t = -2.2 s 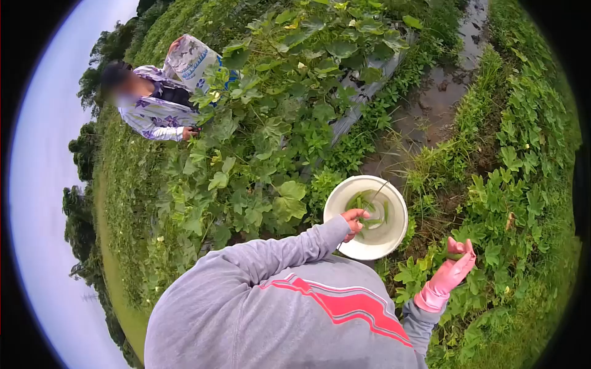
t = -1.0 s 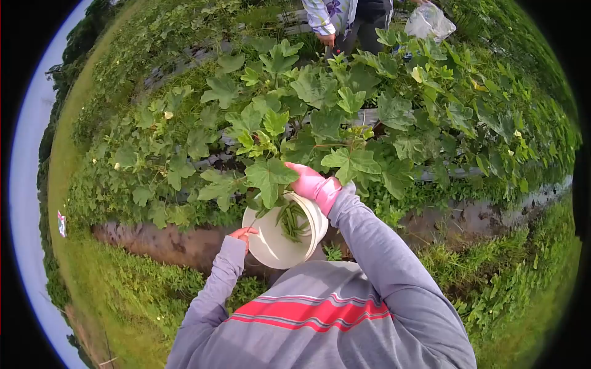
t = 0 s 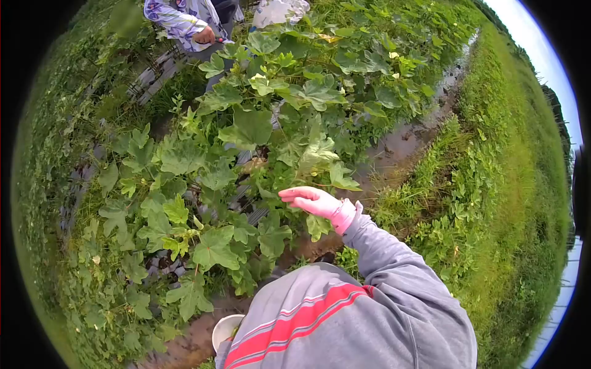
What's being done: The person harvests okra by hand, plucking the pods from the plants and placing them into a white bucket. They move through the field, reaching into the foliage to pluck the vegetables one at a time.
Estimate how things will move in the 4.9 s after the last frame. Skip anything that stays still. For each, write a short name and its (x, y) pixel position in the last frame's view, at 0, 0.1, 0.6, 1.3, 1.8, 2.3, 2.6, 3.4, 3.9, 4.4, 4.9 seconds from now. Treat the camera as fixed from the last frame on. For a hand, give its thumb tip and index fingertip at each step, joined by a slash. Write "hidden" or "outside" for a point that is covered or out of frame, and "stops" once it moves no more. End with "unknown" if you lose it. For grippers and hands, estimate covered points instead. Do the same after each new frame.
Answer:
white plastic bucket: (227, 331) (229, 325) (246, 304) (325, 271) (407, 193) (431, 142) (446, 135) (476, 161) (474, 156) (465, 151) (469, 149)
left hand: (226, 334)/(229, 331) (228, 333)/(232, 330) (247, 312)/(248, 311) (318, 252)/(319, 256) (410, 139)/(412, 153) (428, 103)/(427, 109) (449, 103)/(449, 115) (491, 121)/(487, 130) (487, 122)/(483, 129) (474, 122)/(472, 127) (475, 125)/(474, 130)
right hand: (298, 204)/(287, 194) (306, 229)/(295, 216) (386, 275)/(385, 270) (400, 298)/(393, 298) (403, 290)/(398, 291) (433, 249)/(427, 253) (434, 254)/(424, 257) (457, 239)/(456, 232) (446, 234)/(443, 233) (445, 232)/(439, 234) (448, 235)/(444, 235)

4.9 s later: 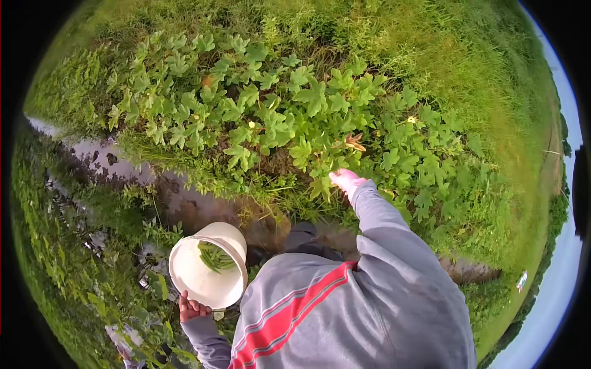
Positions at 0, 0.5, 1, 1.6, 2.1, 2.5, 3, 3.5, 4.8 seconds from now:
white plastic bucket: (209, 267) (226, 232) (240, 225) (229, 246) (215, 258) (209, 288) (197, 298) (178, 279) (81, 212)
left hand: (180, 301)/(185, 292) (204, 259)/(204, 250) (204, 256)/(212, 256) (215, 275)/(211, 265) (220, 291)/(210, 282) (214, 287)/(206, 283) (201, 304)/(194, 299) (182, 287)/(180, 283) (65, 245)/(69, 242)
right hand: (332, 173)/(334, 179) (237, 208)/(232, 204) (338, 151)/(336, 146) (344, 179)/(346, 176) (347, 173)/(348, 168) (330, 145)/(331, 143) (183, 292)/(161, 285) (181, 213)/(187, 213) (115, 78)/(112, 75)

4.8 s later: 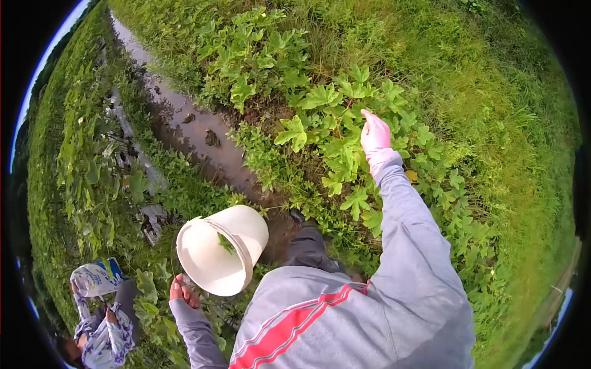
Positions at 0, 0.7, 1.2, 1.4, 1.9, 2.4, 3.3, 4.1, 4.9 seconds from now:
white plastic bucket: (221, 250) (214, 243) (219, 235) (224, 220) (235, 194) (241, 189) (240, 203) (242, 199) (245, 196)
left hand: (173, 285)/(180, 279) (174, 268)/(179, 262) (180, 265)/(187, 264) (192, 256)/(193, 249) (207, 209)/(211, 202) (197, 222)/(201, 217) (205, 236)/(205, 230) (198, 216)/(201, 214) (199, 216)/(201, 215)
right hand: (369, 123)/(366, 113) (338, 144)/(340, 144) (346, 170)/(350, 170) (339, 153)/(341, 157) (247, 184)/(246, 173) (378, 76)/(379, 72) (357, 128)/(359, 126) (322, 103)/(322, 95) (364, 100)/(359, 95)

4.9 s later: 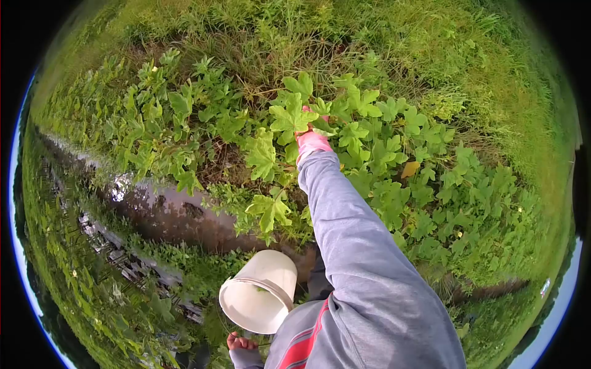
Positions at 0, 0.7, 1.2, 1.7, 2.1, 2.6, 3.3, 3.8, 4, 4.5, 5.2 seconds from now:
white plastic bucket: (258, 292) (252, 296) (249, 304) (238, 315) (203, 330) (164, 342) (141, 318) (118, 279) (112, 261) (108, 262) (117, 255)
small bunch of okra pods: hidden hidden hidden hidden (256, 192) (163, 326) hidden hidden hidden hidden hidden
left hand: (233, 337)/(233, 334) (239, 336)/(234, 331) (244, 341)/(237, 336) (219, 351)/(218, 345) (194, 357)/(193, 346) (161, 360)/(159, 342) (135, 331)/(134, 323) (105, 309)/(106, 300) (101, 300)/(101, 292) (99, 286)/(100, 280) (108, 278)/(110, 273)
right hand: (323, 117)/(313, 113) (344, 105)/(332, 102) (330, 149)/(330, 152) (327, 151)/(327, 157) (256, 171)/(247, 158) (155, 325)/(155, 318) (178, 178)/(173, 180) (172, 149)/(163, 143) (162, 158)/(163, 153) (198, 150)/(208, 152) (149, 165)/(154, 174)

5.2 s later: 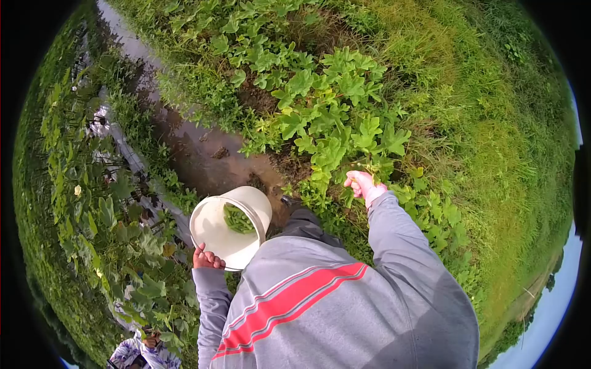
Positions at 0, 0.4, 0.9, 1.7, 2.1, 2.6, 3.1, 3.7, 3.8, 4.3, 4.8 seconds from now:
white plastic bucket: (230, 228) (243, 205) (237, 200) (228, 213) (233, 198) (238, 192) (248, 181) (243, 193) (242, 193) (247, 188) (243, 186)
green okra pod: (352, 191) (256, 207) hidden hidden hidden hidden hidden hidden hidden hidden hidden
left hand: (199, 252)/(201, 245) (216, 222)/(219, 215) (206, 229)/(206, 220) (209, 246)/(205, 238) (210, 233)/(208, 223) (215, 209)/(217, 202) (215, 217)/(215, 209) (214, 219)/(213, 210) (214, 219)/(214, 211) (222, 220)/(219, 209) (219, 215)/(217, 207)
right hand: (351, 174)/(350, 184) (271, 192)/(269, 183) (368, 154)/(372, 145) (351, 156)/(352, 154) (344, 162)/(350, 161) (366, 99)/(364, 96) (332, 110)/(320, 108) (316, 117)/(312, 117) (318, 127)/(317, 126) (327, 128)/(325, 129) (318, 137)/(320, 139)

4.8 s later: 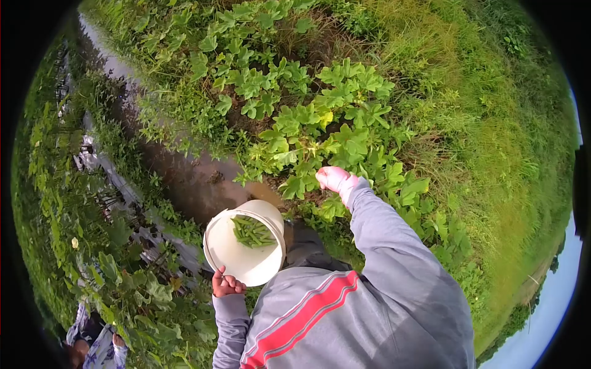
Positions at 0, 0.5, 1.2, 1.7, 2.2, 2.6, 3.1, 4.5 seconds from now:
white plastic bucket: (244, 244) (240, 240) (225, 275) (223, 284) (213, 304) (243, 332) (288, 366) outside
green okra pod: hidden hidden hidden hidden hidden hidden (188, 341) outside
left hand: (224, 278)/(221, 268) (226, 280)/(218, 269) (234, 292)/(227, 282) (235, 297)/(227, 289) (223, 304)/(219, 302) (255, 338)/(251, 337) (286, 361)/(287, 361) outside
right hand: (321, 175)/(323, 175) (366, 106)/(368, 97) (345, 123)/(349, 120) (380, 109)/(383, 111) (222, 305)/(208, 290) (183, 344)/(188, 343) (185, 340)/(188, 342) outside/(234, 368)

